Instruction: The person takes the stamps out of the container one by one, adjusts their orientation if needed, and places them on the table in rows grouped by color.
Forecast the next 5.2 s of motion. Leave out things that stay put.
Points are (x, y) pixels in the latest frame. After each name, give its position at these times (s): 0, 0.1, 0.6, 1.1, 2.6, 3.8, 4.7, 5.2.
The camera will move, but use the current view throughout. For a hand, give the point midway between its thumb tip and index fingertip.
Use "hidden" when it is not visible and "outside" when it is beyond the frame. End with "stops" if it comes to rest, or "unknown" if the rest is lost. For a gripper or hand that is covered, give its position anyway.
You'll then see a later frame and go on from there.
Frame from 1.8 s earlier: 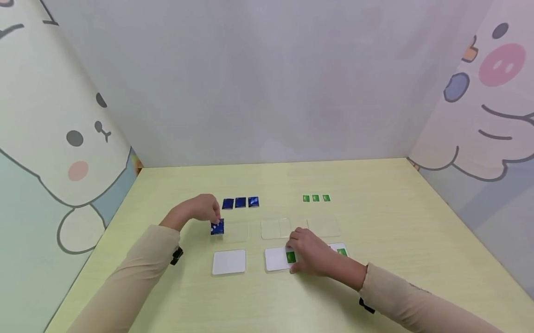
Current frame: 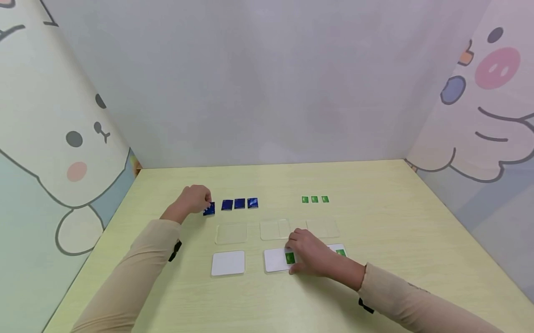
left hand: (207, 207) (206, 206) (208, 204) (209, 204) (210, 203) (217, 204) (250, 222) (259, 229)

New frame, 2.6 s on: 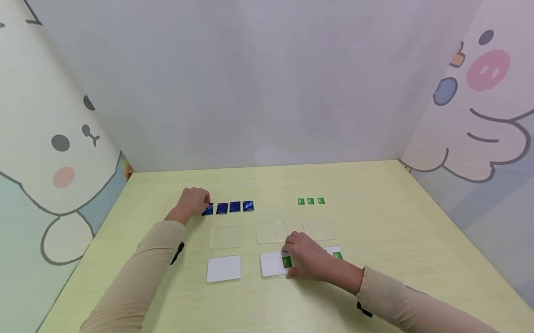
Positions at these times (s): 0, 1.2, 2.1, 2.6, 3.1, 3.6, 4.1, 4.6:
left hand: (205, 207) (211, 207) (246, 225) (255, 232) (259, 236) (264, 241) (267, 245) (271, 248)

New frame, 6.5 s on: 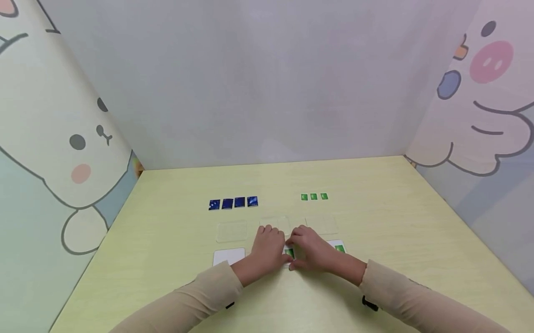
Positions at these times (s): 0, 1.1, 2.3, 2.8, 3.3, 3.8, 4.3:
small green stamp: (290, 253) (280, 251) (279, 252) (278, 247) (275, 242) (275, 229) (272, 224)
left hand: (287, 255) (282, 255) (278, 252) (277, 245) (274, 241) (273, 228) (270, 224)

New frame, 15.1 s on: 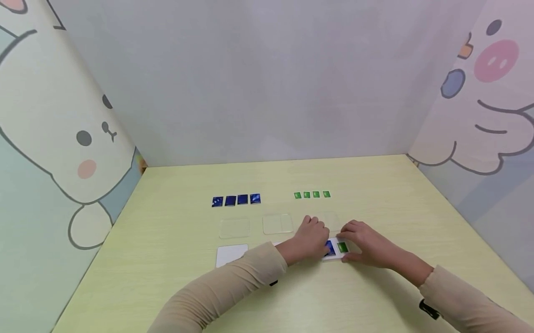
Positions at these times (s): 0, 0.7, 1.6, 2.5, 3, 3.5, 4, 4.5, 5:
blue square stamp: (330, 248) (330, 248) (328, 248) (327, 246) (327, 245) (326, 244) (324, 243) (322, 241) (317, 240)
left hand: (330, 248) (330, 250) (329, 251) (329, 249) (329, 248) (328, 247) (326, 246) (325, 242) (321, 239)

